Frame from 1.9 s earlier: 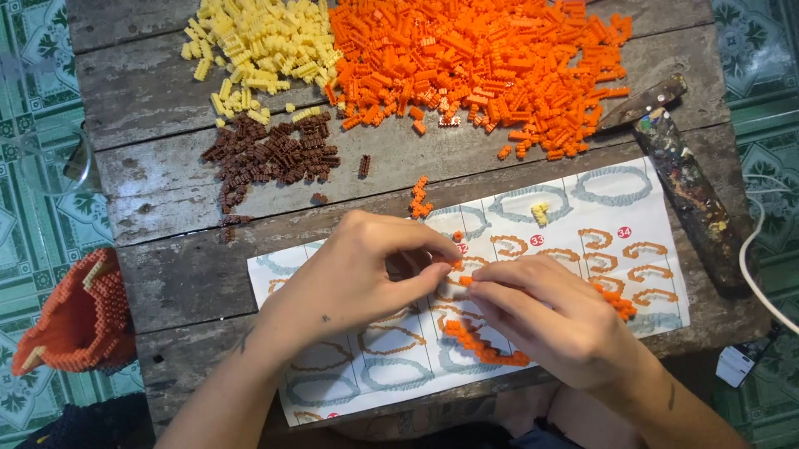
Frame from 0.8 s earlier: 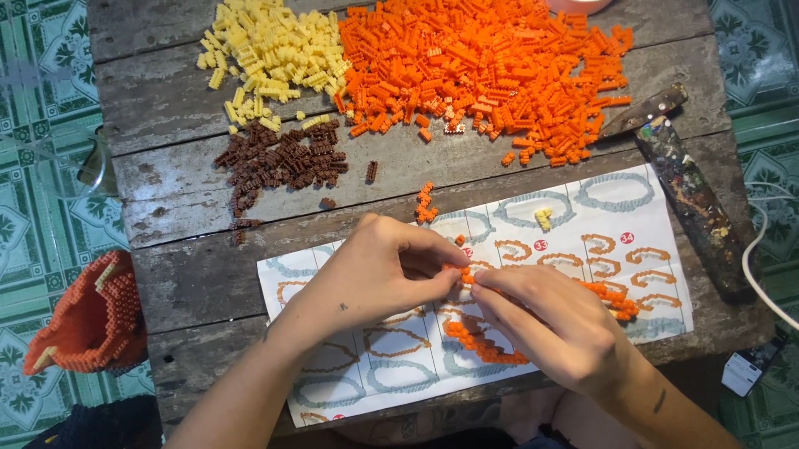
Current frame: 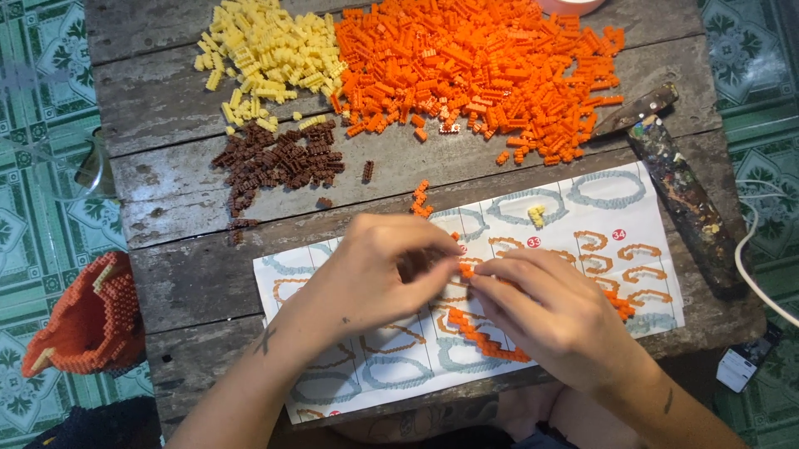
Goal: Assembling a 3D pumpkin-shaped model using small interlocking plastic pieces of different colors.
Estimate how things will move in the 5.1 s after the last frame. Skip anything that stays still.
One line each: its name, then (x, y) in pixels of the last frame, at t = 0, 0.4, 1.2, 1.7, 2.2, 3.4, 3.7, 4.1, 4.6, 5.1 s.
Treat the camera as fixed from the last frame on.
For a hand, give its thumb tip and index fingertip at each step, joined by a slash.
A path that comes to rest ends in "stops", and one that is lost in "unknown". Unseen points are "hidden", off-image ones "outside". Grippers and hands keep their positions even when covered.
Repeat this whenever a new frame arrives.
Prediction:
zigzag cluster of orange bricks: (421, 200) (421, 200) (421, 200) (421, 200) (421, 200) (450, 227) (462, 250) (457, 234) (450, 224) (447, 221)
tiny orange brick: (454, 236) (452, 245) (448, 264) (449, 265) (446, 264) hidden hidden hidden hidden hidden
left hand: (449, 267)/(460, 253) (441, 243)/(443, 235) (434, 273)/(438, 264) (429, 273)/(434, 264) (430, 270)/(433, 265) (434, 254)/(449, 217) (436, 263)/(457, 239) (440, 264)/(455, 248) (442, 239)/(451, 215) (439, 232)/(442, 213)
right hand: (477, 300)/(474, 281) (470, 288)/(465, 268) (461, 293)/(453, 266) (463, 287)/(461, 270) (456, 287)/(457, 274) (479, 244)/(466, 215) (481, 235)/(478, 221) (498, 236)/(465, 237) (465, 238)/(459, 226) (463, 237)/(461, 226)

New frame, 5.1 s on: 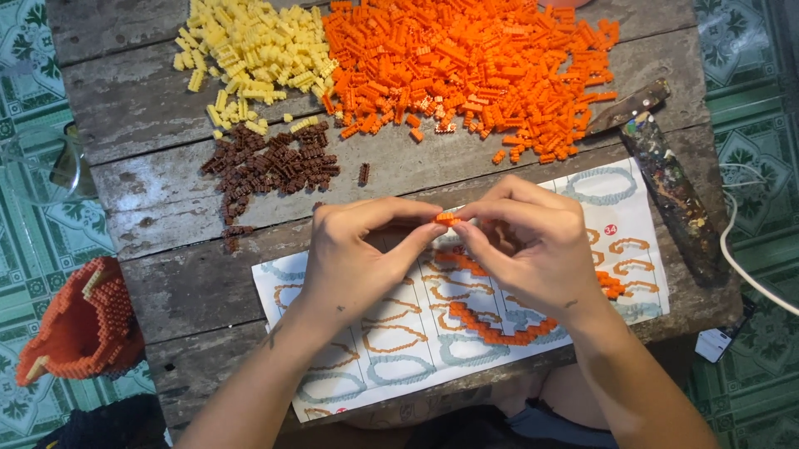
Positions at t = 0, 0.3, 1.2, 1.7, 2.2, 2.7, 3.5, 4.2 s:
short orange brick: hidden (457, 174) (463, 137) (463, 137) hidden hidden hidden hidden
tiny orange brick: hidden hidden hidden hidden (480, 183) (456, 191) stops
left hand: (437, 230)/(440, 212) (431, 225)/(444, 199) (437, 231)/(441, 214) (435, 237)/(445, 221) (428, 229)/(441, 212) (445, 244)/(452, 216) (423, 272)/(416, 265) (423, 272)/(409, 268)
right hand: (460, 232)/(458, 222) (468, 207)/(473, 167) (459, 234)/(458, 202) (459, 238)/(455, 222) (481, 195)/(477, 172) (459, 235)/(458, 203) (456, 281)/(449, 262) (453, 282)/(442, 263)

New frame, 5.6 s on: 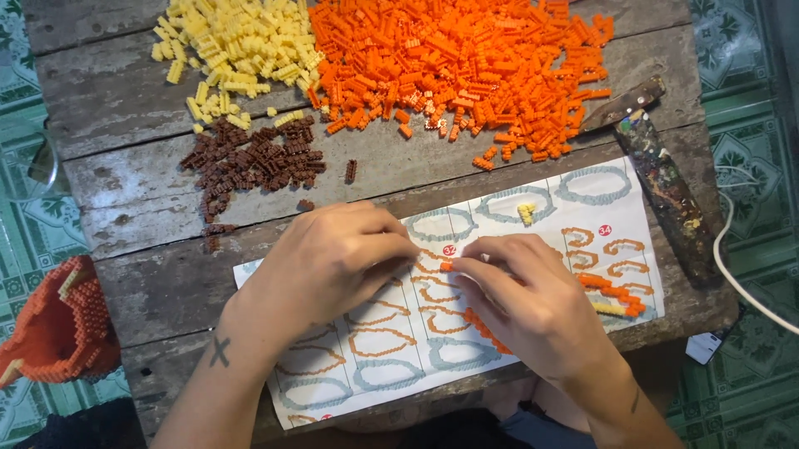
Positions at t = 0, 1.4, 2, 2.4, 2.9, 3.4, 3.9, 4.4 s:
left hand: (401, 264)/(406, 255) (420, 262)/(421, 254) (420, 261)/(422, 253) (437, 215)/(451, 192) (465, 159)/(465, 159) (412, 251)/(409, 247) (418, 253)/(419, 244) (420, 252)/(425, 242)
right hand: (460, 288)/(456, 268) (449, 274)/(441, 256) (448, 270)/(438, 254) (454, 274)/(442, 255) (464, 263)/(458, 250) (460, 277)/(445, 250) (456, 267)/(447, 248) (453, 265)/(442, 246)

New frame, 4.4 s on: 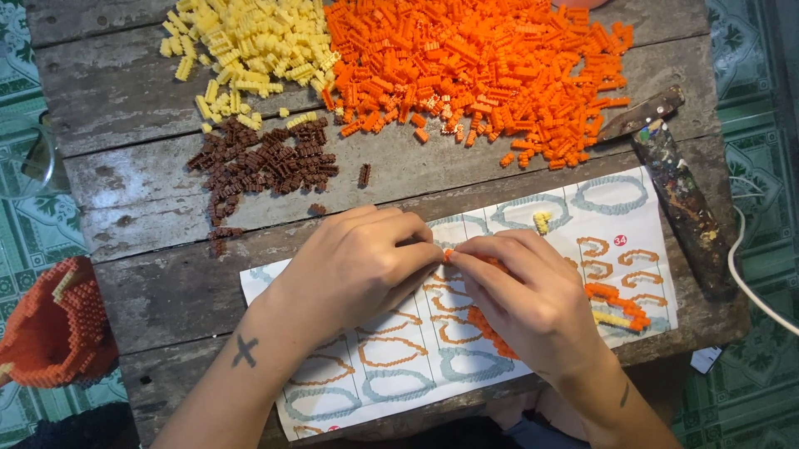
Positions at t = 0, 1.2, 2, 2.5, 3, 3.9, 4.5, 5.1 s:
left hand: (430, 263)/(434, 253) (436, 260)/(432, 253) (429, 259)/(428, 251) (427, 261)/(426, 253) (429, 263)/(427, 255) (428, 257)/(424, 252) (435, 254)/(451, 235) (411, 261)/(412, 252)
right hand: (462, 276)/(452, 257) (465, 277)/(454, 259) (458, 275)/(453, 258) (455, 273)/(450, 260) (454, 270)/(450, 254) (507, 217)/(493, 196) (470, 248)/(465, 231) (451, 274)/(440, 262)

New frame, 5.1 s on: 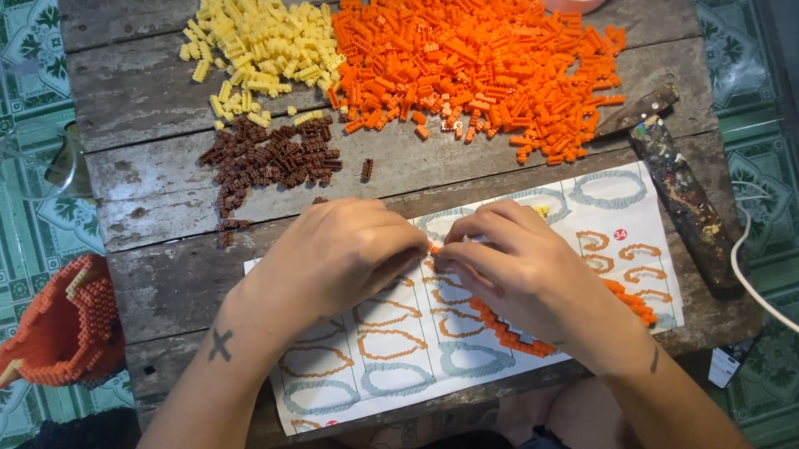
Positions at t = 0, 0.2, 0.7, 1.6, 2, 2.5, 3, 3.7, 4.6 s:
short orange brick: (422, 131) (422, 131) (422, 131) (422, 131) (422, 131) (422, 131) (414, 130) (471, 281) (448, 284)
left hand: (416, 257)/(417, 248) (415, 256)/(420, 241) (419, 245)/(416, 235) (421, 246)/(422, 239) (420, 247)/(420, 240) (419, 245)/(418, 238) (418, 256)/(423, 247) (430, 268)/(428, 266) (438, 282)/(436, 278)
right hand: (455, 270)/(444, 257) (454, 273)/(448, 255) (457, 262)/(446, 248) (455, 257)/(444, 243) (454, 257)/(445, 245) (456, 257)/(440, 244) (428, 130)/(428, 125) (487, 302)/(478, 283) (464, 311)/(462, 295)

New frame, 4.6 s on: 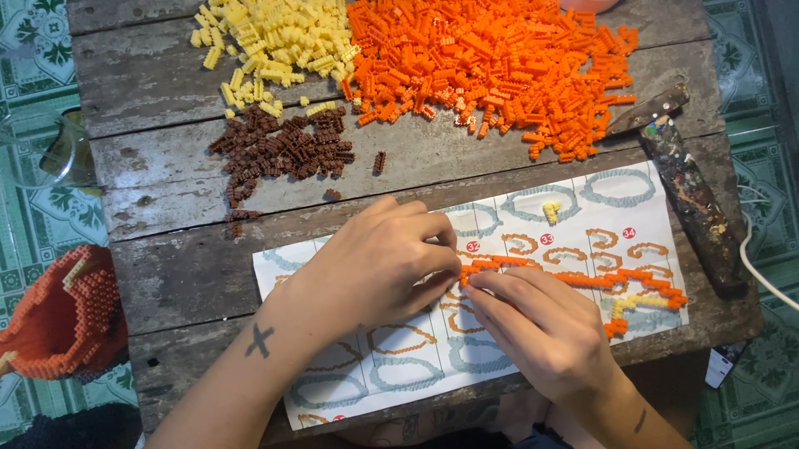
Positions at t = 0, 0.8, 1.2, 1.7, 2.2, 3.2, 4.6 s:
small yellow brick cluster: (551, 212) (551, 212) (551, 212) (551, 212) (553, 208) (490, 272) hidden
left hand: (448, 278)/(446, 274) (447, 279)/(445, 275) (449, 280)/(444, 274) (446, 275)/(440, 271) (456, 271)/(445, 261) (459, 263)/(453, 253) (430, 240)/(437, 236)
right hand: (474, 309)/(473, 292) (473, 303)/(469, 287) (474, 302)/(471, 282) (466, 301)/(465, 279) (547, 227)/(555, 195) (506, 307)/(499, 285) (482, 300)/(470, 267)

